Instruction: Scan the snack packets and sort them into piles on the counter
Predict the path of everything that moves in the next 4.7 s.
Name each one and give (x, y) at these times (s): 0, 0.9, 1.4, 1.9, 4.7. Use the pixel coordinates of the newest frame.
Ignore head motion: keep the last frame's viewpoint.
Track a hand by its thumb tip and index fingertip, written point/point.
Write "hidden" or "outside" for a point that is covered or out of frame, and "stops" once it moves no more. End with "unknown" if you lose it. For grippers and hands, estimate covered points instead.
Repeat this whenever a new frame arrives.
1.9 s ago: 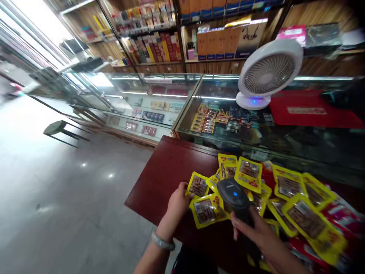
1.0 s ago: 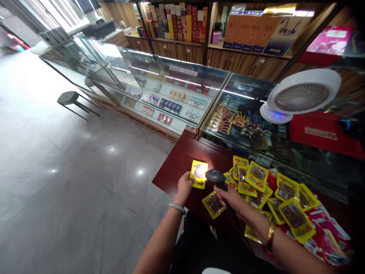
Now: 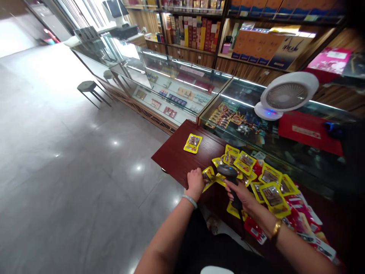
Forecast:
black handheld barcode scanner: (228, 174) (211, 185) (199, 186) (202, 170) (211, 152)
yellow snack packet: (208, 177) (196, 179) (194, 173) (193, 161) (197, 141)
left hand: (207, 181)/(201, 174) (190, 178)/(189, 176) (188, 173)/(187, 172) (187, 159)/(187, 158) (190, 147)/(188, 147)
right hand: (225, 180)/(228, 185) (209, 196)/(215, 196) (198, 197)/(202, 195) (200, 179)/(206, 181) (207, 156)/(210, 161)

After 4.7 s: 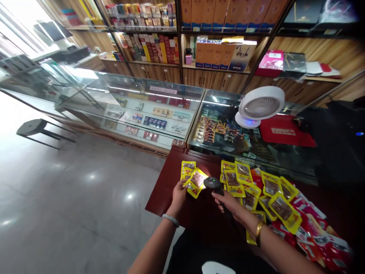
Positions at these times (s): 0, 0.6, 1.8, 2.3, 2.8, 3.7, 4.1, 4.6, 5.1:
black handheld barcode scanner: (213, 184) (248, 193) (268, 195) (259, 189) (235, 192) (257, 195) (246, 193) (235, 196) (244, 196)
yellow snack packet: (197, 182) (211, 180) (211, 180) (211, 180) (211, 180) (211, 180) hidden hidden hidden
yellow snack packet: (244, 172) (244, 172) (244, 172) (232, 183) (229, 179) (220, 168) stops
yellow snack packet: hidden hidden hidden hidden (239, 179) (237, 181) (224, 185) (196, 184) (198, 177)
left hand: (188, 182)/(186, 181) (194, 179)/(188, 172) (243, 176)/(236, 169) (227, 185)/(221, 182) unknown
right hand: (212, 192)/(216, 195) (247, 201)/(247, 205) (267, 203)/(263, 204) (258, 198)/(257, 201) (237, 201)/(237, 203) (257, 204)/(255, 205) (246, 202)/(246, 204) (237, 206)/(237, 207) (246, 206)/(245, 208)

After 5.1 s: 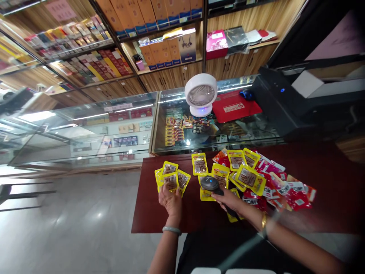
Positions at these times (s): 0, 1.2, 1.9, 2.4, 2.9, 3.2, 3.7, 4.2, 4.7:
black handheld barcode scanner: (210, 184) (207, 187) (222, 189) (222, 188) (218, 191) (224, 191) (236, 194) (229, 196) (226, 195)
yellow snack packet: (199, 164) hidden (189, 166) stops
yellow snack packet: (206, 194) (206, 194) (207, 186) (206, 184) (186, 184) (187, 183) (185, 187) (185, 187) hidden
yellow snack packet: (220, 175) (220, 175) (220, 175) (220, 175) (220, 175) (220, 175) (222, 177) (221, 178) (193, 180)
right hand: (211, 194)/(214, 194) (208, 198)/(210, 197) (222, 200)/(224, 200) (222, 199)/(225, 200) (219, 203)/(222, 202) (225, 202)/(228, 202) (236, 205)/(237, 204) (230, 208)/(232, 206) (228, 208)/(230, 205)

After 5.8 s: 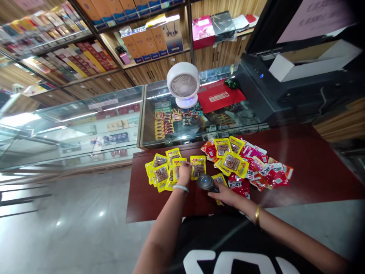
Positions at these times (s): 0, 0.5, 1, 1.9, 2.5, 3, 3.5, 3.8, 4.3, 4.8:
black handheld barcode scanner: (206, 183) (197, 184) (197, 183) (233, 188) (216, 184) (199, 183) (209, 176) (229, 171) (236, 169) (206, 176)
yellow snack packet: (198, 167) (187, 168) (176, 169) (167, 169) (167, 169) hidden hidden hidden hidden hidden
yellow snack packet: (220, 185) (220, 185) (220, 185) (220, 187) (204, 184) (164, 176) (164, 167) (159, 172) stops
yellow snack packet: (234, 164) (234, 164) (234, 164) (234, 164) (234, 164) (234, 164) (234, 164) (234, 164) (223, 164) (191, 171)
right hand: (208, 194)/(208, 189) (199, 196)/(199, 191) (198, 195)/(199, 190) (234, 199)/(234, 196) (216, 195)/(216, 192) (201, 195)/(202, 190) (210, 187)/(211, 183) (228, 181)/(230, 182) (235, 178)/(234, 177) (206, 187)/(207, 184)

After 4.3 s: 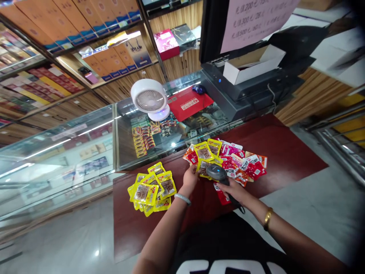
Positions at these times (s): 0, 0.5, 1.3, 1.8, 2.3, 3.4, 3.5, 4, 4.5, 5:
black handheld barcode scanner: (217, 174) (190, 188) (187, 190) (214, 171) (212, 173) (183, 196) (186, 193) (213, 177) (215, 175) (196, 185)
yellow snack packet: (206, 169) (176, 185) (170, 196) (170, 196) (170, 196) hidden hidden hidden hidden hidden
yellow snack packet: (204, 152) (204, 152) (204, 152) (203, 152) (200, 158) (165, 191) (170, 185) stops
yellow snack packet: hidden (213, 164) (213, 164) (213, 164) (213, 164) (213, 164) (213, 164) (213, 164) (209, 167) (193, 175)
left hand: (200, 172)/(200, 170) (171, 190)/(169, 191) (152, 195)/(149, 194) (200, 161)/(199, 166) (199, 167)/(198, 164) (164, 202)/(162, 201) (165, 202)/(162, 201) (194, 178)/(193, 179) (210, 175)/(207, 172) (192, 187)/(190, 183)
right hand: (216, 183)/(217, 182) (191, 200)/(193, 195) (187, 202)/(190, 196) (214, 182)/(216, 181) (211, 184)/(213, 181) (185, 208)/(188, 201) (188, 206)/(191, 199) (213, 188)/(216, 187) (215, 186)/(218, 185) (199, 197)/(200, 191)

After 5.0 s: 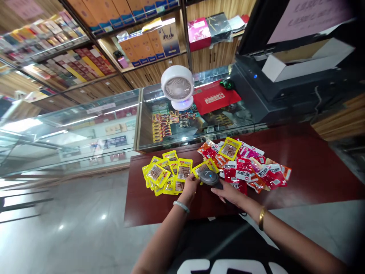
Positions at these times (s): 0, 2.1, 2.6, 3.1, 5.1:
black handheld barcode scanner: (209, 178) (242, 169) (231, 170) (199, 175) (186, 183)
yellow snack packet: (204, 169) (179, 171) (179, 171) hidden hidden
yellow snack packet: (229, 148) (233, 146) (220, 150) (190, 159) (165, 172)
left hand: (204, 179)/(202, 175) (223, 152)/(221, 148) (215, 157)/(214, 155) (188, 168)/(188, 165) unknown
right hand: (210, 189)/(211, 184) (240, 177)/(240, 176) (229, 178)/(230, 177) (199, 186)/(201, 182) (186, 197)/(189, 191)

